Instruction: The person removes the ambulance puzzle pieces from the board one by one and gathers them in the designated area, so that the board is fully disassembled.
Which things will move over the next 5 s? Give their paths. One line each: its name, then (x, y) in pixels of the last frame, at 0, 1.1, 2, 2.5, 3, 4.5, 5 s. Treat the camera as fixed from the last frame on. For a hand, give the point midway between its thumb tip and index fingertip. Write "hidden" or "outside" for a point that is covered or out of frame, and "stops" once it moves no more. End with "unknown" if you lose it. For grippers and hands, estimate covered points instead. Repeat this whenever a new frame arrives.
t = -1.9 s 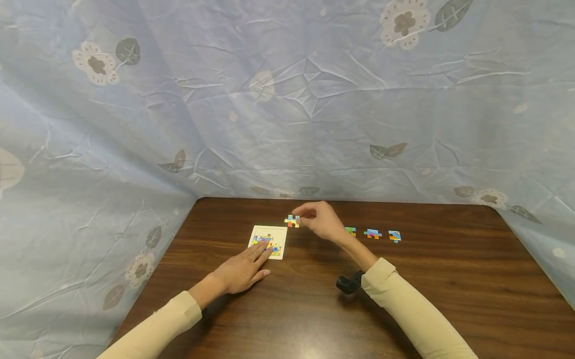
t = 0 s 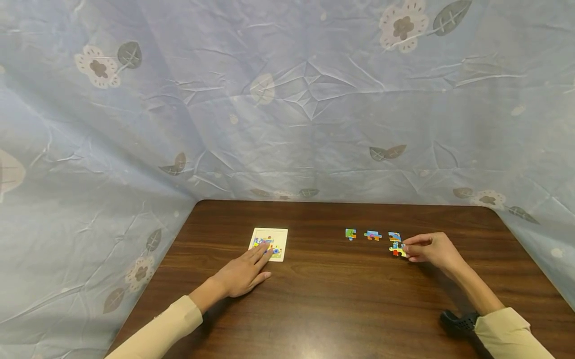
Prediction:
right hand: (400, 245) (401, 251) (401, 247) (366, 216) (296, 221) (268, 239) (267, 237)

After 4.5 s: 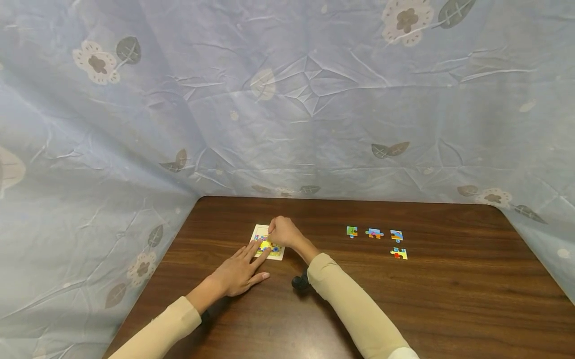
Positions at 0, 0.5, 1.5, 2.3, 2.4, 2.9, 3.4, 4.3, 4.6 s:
yellow and blue center puzzle piece: (266, 242) (266, 242) (284, 220) (332, 225) (339, 227) (363, 238) (374, 246) (376, 251) (378, 251)
right hand: (269, 237) (268, 235) (285, 215) (335, 218) (341, 221) (365, 232) (377, 241) (378, 246) (378, 245)

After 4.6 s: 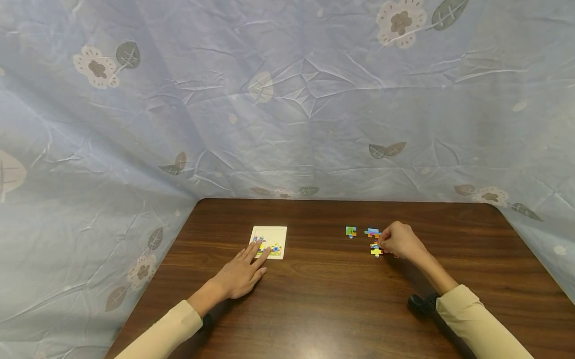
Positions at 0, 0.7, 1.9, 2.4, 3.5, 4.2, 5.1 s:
right hand: (377, 245) (378, 247) (340, 218) (278, 231) (260, 240) (261, 237) (261, 230)

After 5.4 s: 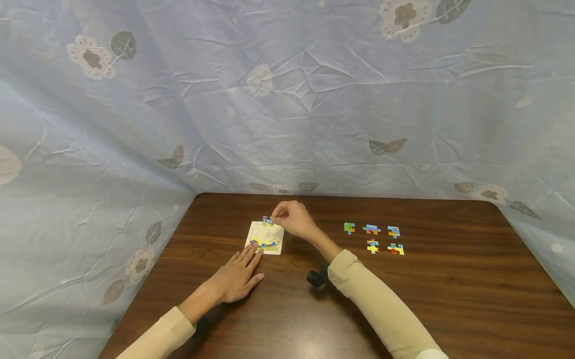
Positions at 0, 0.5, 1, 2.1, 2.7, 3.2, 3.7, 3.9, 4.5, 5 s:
blue, purple and yellow puzzle piece: (268, 220) (294, 223) (321, 227) (351, 241) stops
right hand: (272, 219) (297, 220) (324, 225) (356, 237) (353, 239) (353, 241) (353, 239) (348, 232) (289, 235) (271, 244)

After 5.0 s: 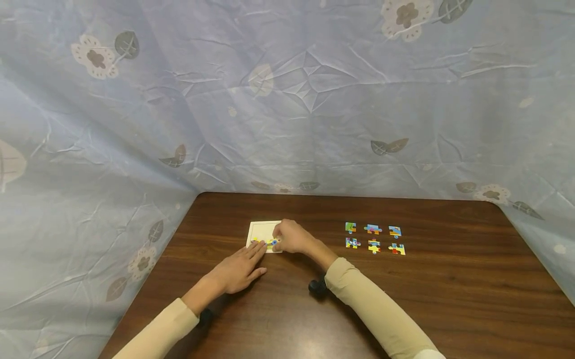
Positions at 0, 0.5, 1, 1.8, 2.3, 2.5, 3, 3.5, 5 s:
yellow corner puzzle piece with blue wheel: (275, 244) (275, 244) (276, 244) (274, 244) (274, 242) (276, 237) (288, 236) (309, 235) (377, 247)
right hand: (272, 243) (272, 243) (272, 244) (274, 241) (275, 237) (278, 235) (290, 233) (310, 232) (380, 245)

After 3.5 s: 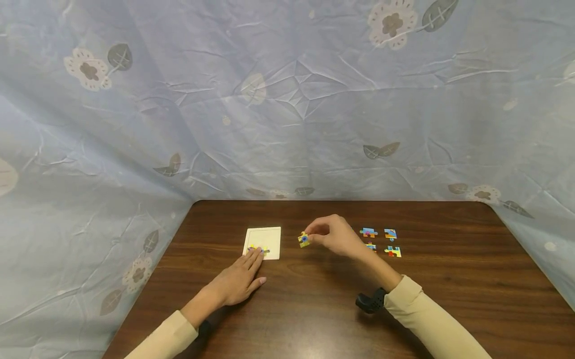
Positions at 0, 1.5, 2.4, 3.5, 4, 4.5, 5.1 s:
yellow corner puzzle piece with blue wheel: (305, 239) (372, 249) (396, 262) (398, 266) stops
right hand: (305, 237) (376, 248) (398, 260) (400, 264) (402, 266) (401, 268) (401, 259)

